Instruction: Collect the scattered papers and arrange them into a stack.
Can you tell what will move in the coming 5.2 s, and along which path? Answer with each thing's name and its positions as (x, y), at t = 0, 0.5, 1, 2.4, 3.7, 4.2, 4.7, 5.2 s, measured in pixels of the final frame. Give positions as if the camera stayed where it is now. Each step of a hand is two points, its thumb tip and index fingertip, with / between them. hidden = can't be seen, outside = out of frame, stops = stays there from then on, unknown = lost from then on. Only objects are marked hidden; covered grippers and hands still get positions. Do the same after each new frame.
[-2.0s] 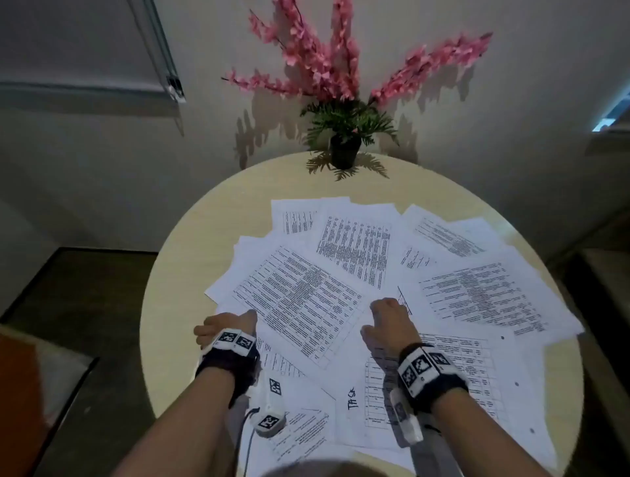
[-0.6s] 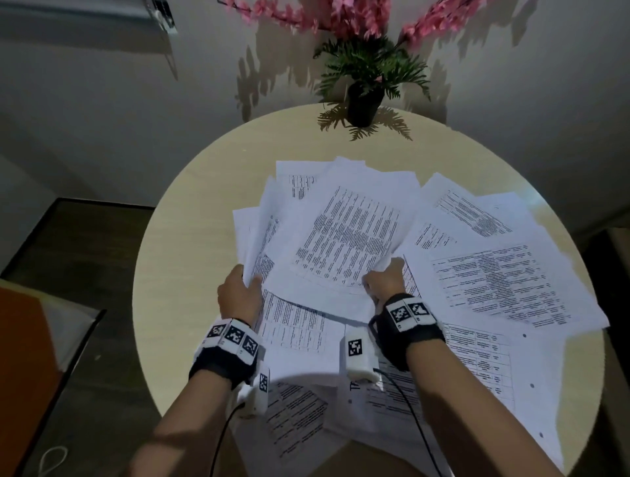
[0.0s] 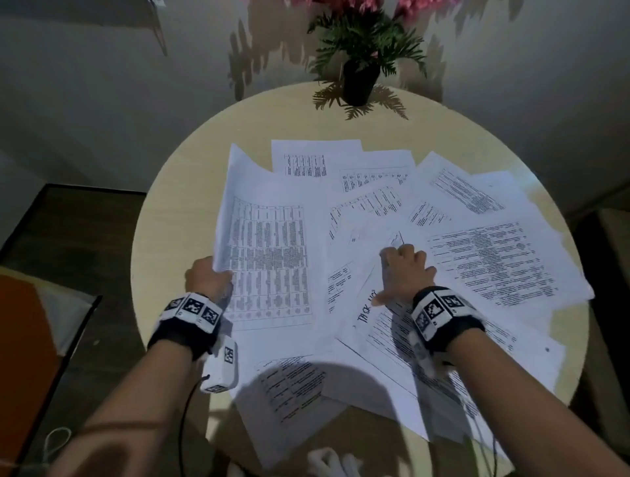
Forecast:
stack of printed papers: (271, 261) (261, 224) (321, 266) (407, 338) (451, 344) (486, 333) (490, 288) (445, 211)
printed sheet headed Task List: (433, 344) (432, 360) (424, 370) (354, 313) hidden hidden hidden hidden
left hand: (229, 272)/(224, 276) (212, 229)/(210, 236) (246, 256)/(239, 261) (307, 292)/(296, 281) (354, 285)/(350, 286) (329, 224)/(338, 202) (348, 125)/(307, 100) (307, 156)/(310, 139)
right hand: (366, 302)/(383, 260) (383, 299)/(420, 265) (435, 283)/(447, 286) (482, 264)/(457, 250) (430, 305)/(433, 325) (434, 238)/(433, 222) (458, 198)/(517, 159) (445, 193)/(467, 168)

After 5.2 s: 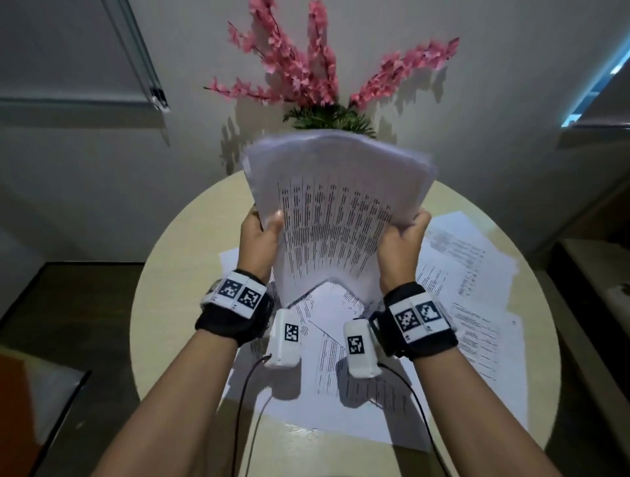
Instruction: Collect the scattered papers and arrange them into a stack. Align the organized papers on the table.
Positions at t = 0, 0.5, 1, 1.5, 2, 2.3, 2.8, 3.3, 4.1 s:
stack of printed papers: (333, 221) (307, 222) (187, 293) (217, 306) (279, 274) stops
bundle of printed papers marked HR: hidden hidden (388, 292) (388, 292) (384, 277) (413, 269) (358, 304) (299, 263) (360, 298)
left hand: (281, 211)/(283, 199) (270, 238)/(261, 230) (169, 286)/(175, 280) (204, 299)/(181, 295) (337, 311)/(317, 308) (341, 330)/(333, 323) (332, 290)/(303, 287) (252, 254)/(250, 257) (316, 300)/(315, 301)
right hand: (391, 229)/(402, 209) (374, 254)/(375, 240) (291, 317)/(282, 307) (328, 307)/(329, 308) (420, 289)/(434, 301) (458, 283)/(458, 283) (382, 289)/(385, 275) (443, 290)/(444, 277) (404, 285)/(421, 274)

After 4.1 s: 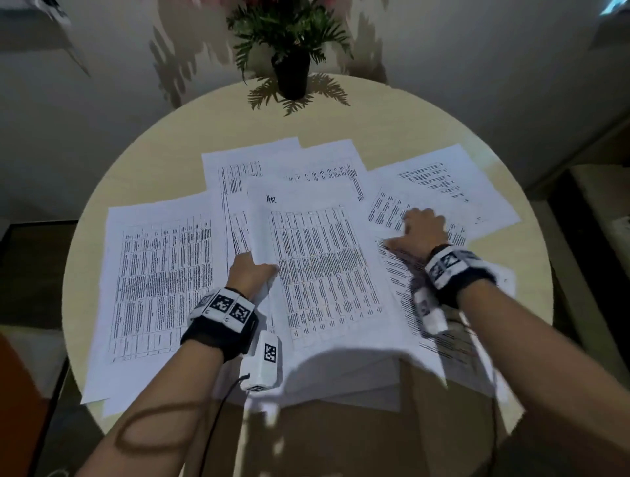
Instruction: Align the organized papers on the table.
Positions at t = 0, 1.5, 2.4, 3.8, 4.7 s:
bundle of printed papers marked HR: (320, 270) (329, 269) (333, 289) (376, 185) (159, 276)
left hand: (274, 269)/(272, 271) (287, 241)/(278, 246) (282, 260)/(268, 243) (322, 187)/(306, 166) (92, 293)/(98, 288)
right hand: (381, 243)/(402, 228) (447, 253)/(497, 256) (410, 211)/(391, 226) (414, 189)/(416, 197) (204, 289)/(203, 273)

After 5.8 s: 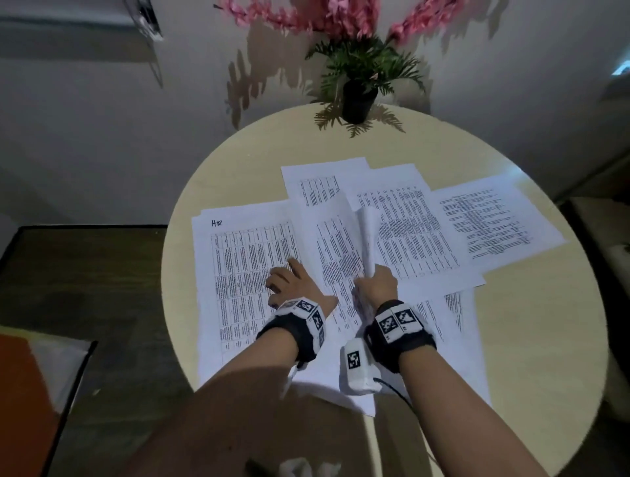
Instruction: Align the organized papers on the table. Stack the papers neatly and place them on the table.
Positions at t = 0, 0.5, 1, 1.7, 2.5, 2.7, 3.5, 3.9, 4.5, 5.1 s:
bundle of printed table sheets: (399, 231) (395, 239) (388, 234) (432, 240) (409, 282) (399, 267) (412, 279) (416, 299) (422, 300) (532, 170)
left hand: (335, 298)/(289, 257) (314, 282)/(283, 247) (315, 197)/(276, 194) (425, 174)/(416, 174) (376, 257)/(366, 254) (354, 239)/(356, 236) (369, 245)/(362, 250) (368, 252)/(364, 267) (393, 265)/(363, 267) (479, 160)/(450, 139)
right hand: (358, 279)/(363, 278) (436, 235)/(447, 238) (415, 228)/(440, 225) (461, 249)/(464, 252) (438, 270)/(441, 266) (463, 273)/(480, 263) (504, 277)/(505, 296) (484, 281)/(495, 290) (451, 289)/(450, 281) outside

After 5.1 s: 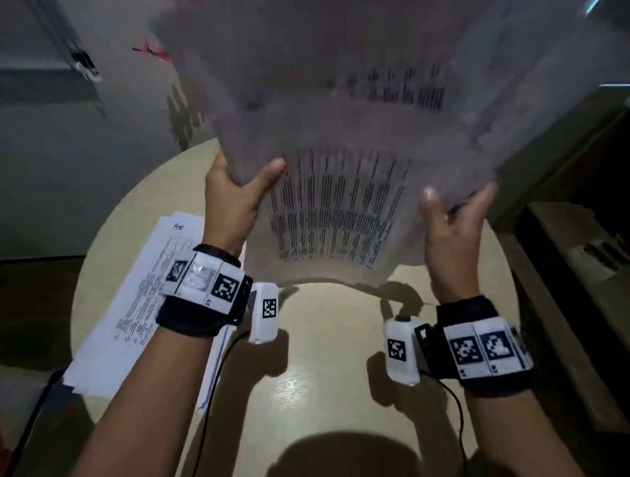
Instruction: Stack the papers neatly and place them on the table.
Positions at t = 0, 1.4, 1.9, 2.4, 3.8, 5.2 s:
stack of printed papers: hidden (188, 299) (277, 329) (321, 182) (282, 242) (308, 230)
left hand: (285, 159)/(267, 144) (144, 290)/(125, 301) (235, 320)/(231, 302) (245, 197)/(233, 172) (208, 177)/(194, 162) (233, 230)/(224, 225)
right hand: (427, 188)/(458, 169) (217, 322)/(242, 309) (306, 335)/(316, 331) (384, 230)/(401, 211) (368, 228)/(384, 201) (393, 255)/(400, 234)

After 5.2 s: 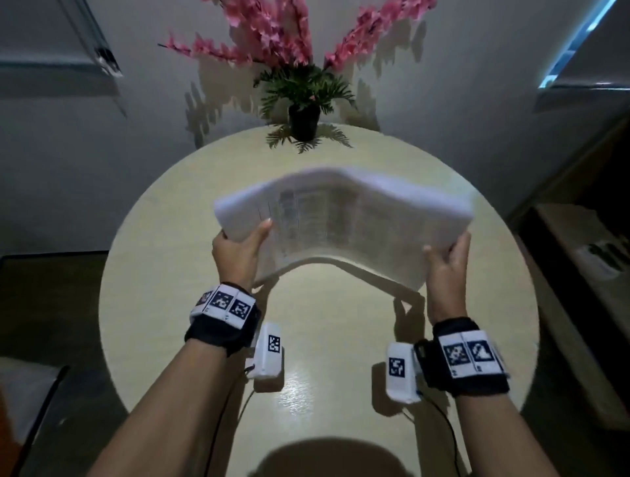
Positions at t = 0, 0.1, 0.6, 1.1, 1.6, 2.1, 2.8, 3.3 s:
stack of printed papers: (343, 221) (339, 238) (332, 240) (299, 208) (340, 197) (334, 213) (333, 191) (322, 213)
left hand: (267, 220)/(256, 216) (270, 226)/(255, 220) (244, 215)/(250, 193) (230, 221)/(212, 217) (272, 183)/(263, 172) (249, 140)/(259, 121) (265, 242)/(267, 248) (274, 231)/(271, 230)
right hand: (426, 246)/(435, 224) (419, 262)/(433, 240) (408, 241)/(403, 209) (339, 176)/(335, 175) (409, 201)/(418, 189) (428, 153)/(420, 137) (379, 249)/(377, 247) (371, 237)/(369, 232)

